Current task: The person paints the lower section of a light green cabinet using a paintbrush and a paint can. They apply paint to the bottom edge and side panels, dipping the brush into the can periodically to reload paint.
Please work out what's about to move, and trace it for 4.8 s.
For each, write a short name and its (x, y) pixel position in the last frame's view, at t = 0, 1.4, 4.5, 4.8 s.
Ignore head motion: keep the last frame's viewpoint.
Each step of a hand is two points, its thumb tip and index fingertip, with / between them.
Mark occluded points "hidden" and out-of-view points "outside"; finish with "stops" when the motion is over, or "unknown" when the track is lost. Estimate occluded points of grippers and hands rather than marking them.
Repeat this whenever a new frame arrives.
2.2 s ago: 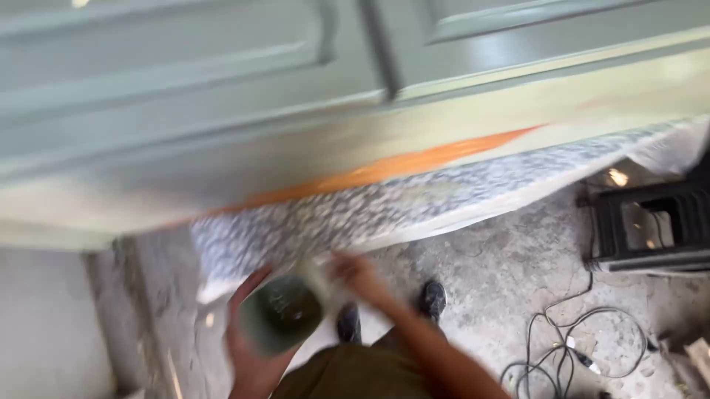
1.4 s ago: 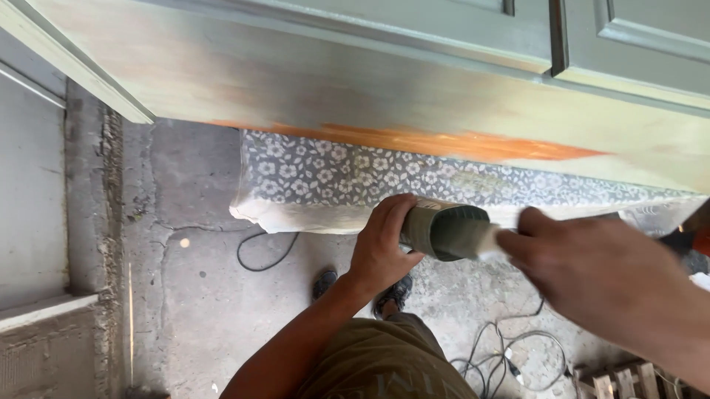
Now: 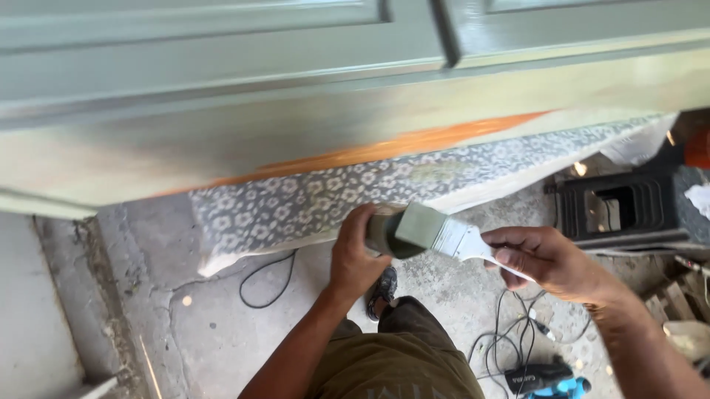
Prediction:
green paint container: (390, 231) (390, 240) outside outside
white-handled paintbrush: (457, 239) (466, 173) (234, 200) (233, 205)
left hand: (396, 249)/(373, 206) (414, 257)/(369, 212) outside outside
right hand: (502, 260)/(481, 239) (474, 185)/(459, 181) (244, 219)/(244, 219) (242, 220)/(239, 213)

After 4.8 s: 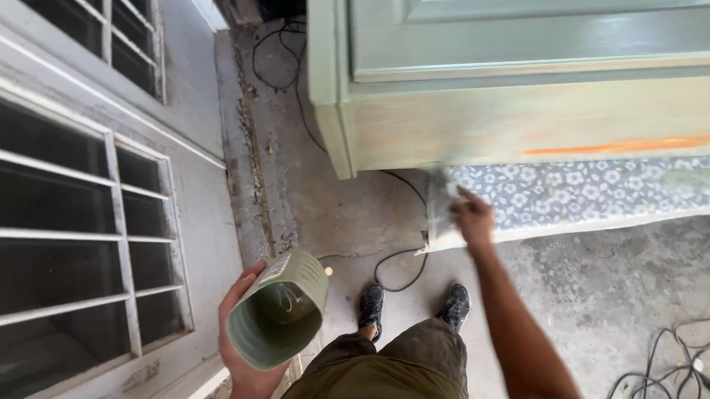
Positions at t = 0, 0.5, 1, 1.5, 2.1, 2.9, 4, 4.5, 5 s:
green paint container: (277, 309) (254, 327) (261, 322) (254, 327) (267, 314) (314, 302) (343, 294) (375, 260) (495, 241)
white-handled paintbrush: (448, 191) (375, 195) (411, 200) (445, 196) (442, 190) (607, 195) (539, 191) (458, 203) (587, 279)
left hand: (248, 305)/(250, 280) (224, 313)/(226, 295) (240, 325)/(234, 297) (237, 326)/(227, 296) (242, 308)/(242, 285) (347, 330)/(294, 267) (324, 280)/(319, 255) (394, 280)/(354, 227) (477, 262)/(466, 208)
right hand: (456, 206)/(452, 199) (390, 213)/(383, 209) (413, 220)/(413, 222) (429, 215)/(438, 217) (443, 207)/(446, 194) (541, 203)/(540, 187) (548, 210)/(547, 192) (479, 234)/(476, 207) (670, 322)/(637, 285)

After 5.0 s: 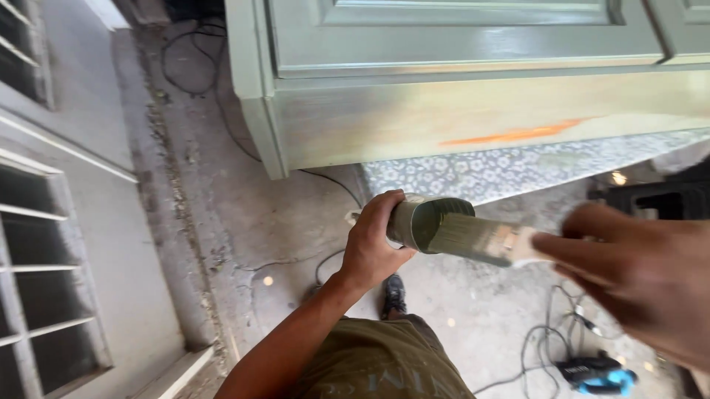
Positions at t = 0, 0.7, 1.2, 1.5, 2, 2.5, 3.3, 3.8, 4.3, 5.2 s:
green paint container: (428, 224) (467, 226) (481, 211) (470, 213) (416, 245) (431, 268) (376, 255) (337, 248) (337, 246) (366, 222)
white-handled paintbrush: (501, 242) (496, 226) (532, 221) (552, 206) (530, 167) (395, 190) (478, 164) (370, 178) (322, 198) (539, 157)
left hand: (415, 245)/(401, 197) (456, 246)/(441, 199) (469, 232)/(458, 188) (467, 236)/(447, 193) (445, 259)/(397, 226) (462, 269)/(409, 242) (358, 255)/(352, 229) (363, 273)/(318, 220) (328, 251)/(313, 218) (397, 244)/(351, 191)
right hand: (559, 264)/(536, 240) (553, 242)/(514, 224) (578, 238)/(552, 221) (585, 237)/(566, 224) (538, 188)/(536, 180) (420, 204)/(411, 195) (484, 195)/(480, 179) (392, 200)/(388, 187) (364, 220)/(349, 213) (538, 182)/(532, 171)

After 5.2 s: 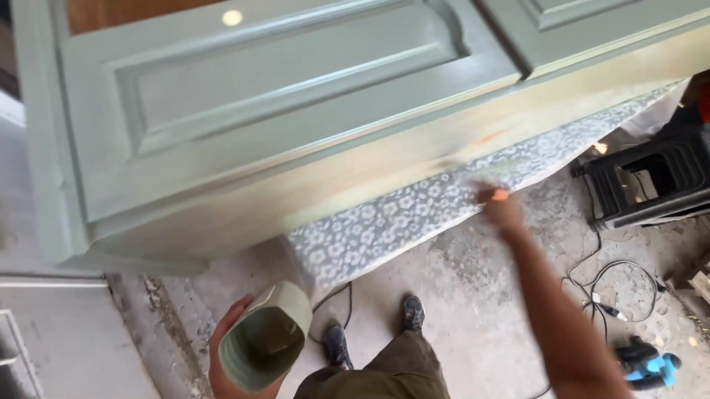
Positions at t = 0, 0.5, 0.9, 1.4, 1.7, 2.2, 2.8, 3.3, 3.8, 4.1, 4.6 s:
green paint container: (264, 337) (369, 279) (417, 279) (438, 285) (445, 275) (456, 267) (457, 265) (447, 251) (419, 251) (434, 244) (539, 216)
white-handled paintbrush: (475, 183) (424, 198) (457, 182) (505, 162) (451, 184) (393, 231) (376, 231) (458, 180) (559, 133) (446, 214) (471, 189)
left hand: (308, 347)/(239, 311) (404, 294)/(348, 252) (452, 294)/(401, 254) (470, 298)/(417, 255) (461, 288)/(424, 247) (487, 289)/(436, 239) (488, 280)/(438, 235) (477, 273)/(427, 224) (451, 272)/(402, 225) (467, 261)/(418, 210) (569, 232)/(525, 187)
right hand: (480, 209)/(473, 198) (440, 233)/(433, 219) (469, 210)/(456, 207) (514, 183)/(522, 183) (463, 214)/(460, 204) (420, 238)/(414, 240) (411, 239)/(407, 238) (468, 204)/(455, 196) (563, 161)/(556, 156) (483, 224)/(463, 212) (491, 213)/(485, 203)

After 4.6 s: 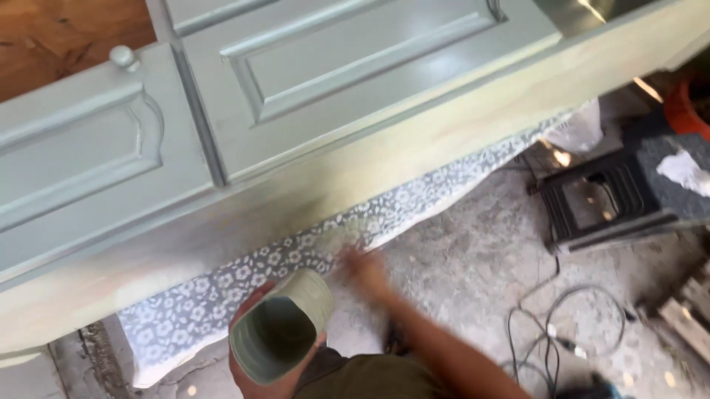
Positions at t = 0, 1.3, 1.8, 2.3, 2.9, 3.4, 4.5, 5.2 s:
green paint container: (280, 327) (377, 323) (383, 314) (383, 309) (359, 309) (387, 289) (621, 248) (645, 234)
white-handled paintbrush: (339, 244) (348, 247) (393, 204) (559, 143) (648, 97) (463, 228) (688, 249) (705, 236)
left hand: (327, 338)/(263, 295) (418, 332)/(358, 287) (424, 331)/(361, 283) (420, 321)/(364, 275) (400, 326)/(343, 275) (417, 318)/(373, 262) (598, 271)/(589, 225) (622, 257)/(615, 211)
right hand: (360, 270)/(356, 258) (377, 252)/(370, 245) (407, 220)/(397, 223) (544, 163)/(545, 164) (614, 131)/(613, 129) (476, 257)/(470, 243) outside outside

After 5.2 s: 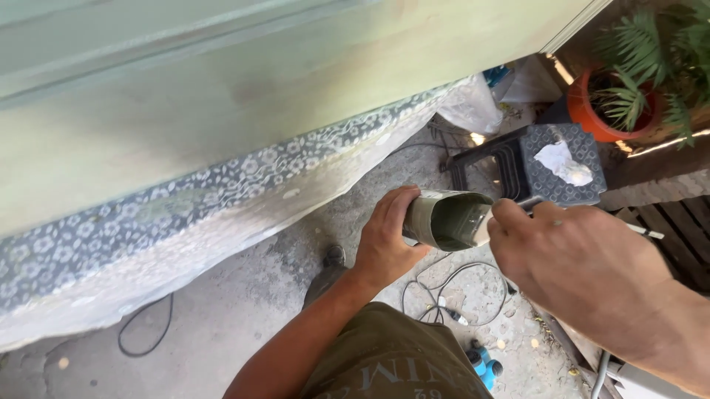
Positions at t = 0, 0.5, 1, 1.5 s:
green paint container: (446, 219) (434, 166) (405, 141) (357, 155)
white-handled paintbrush: (478, 225) (485, 165) (462, 147) (483, 66)
left hand: (430, 241)/(418, 193) (429, 194)/(406, 146) (403, 166)/(382, 118) (370, 180)/(331, 136)
right hand: (538, 243)/(524, 243) (565, 197)/(524, 173) (493, 185)/(482, 154) (490, 84)/(490, 70)

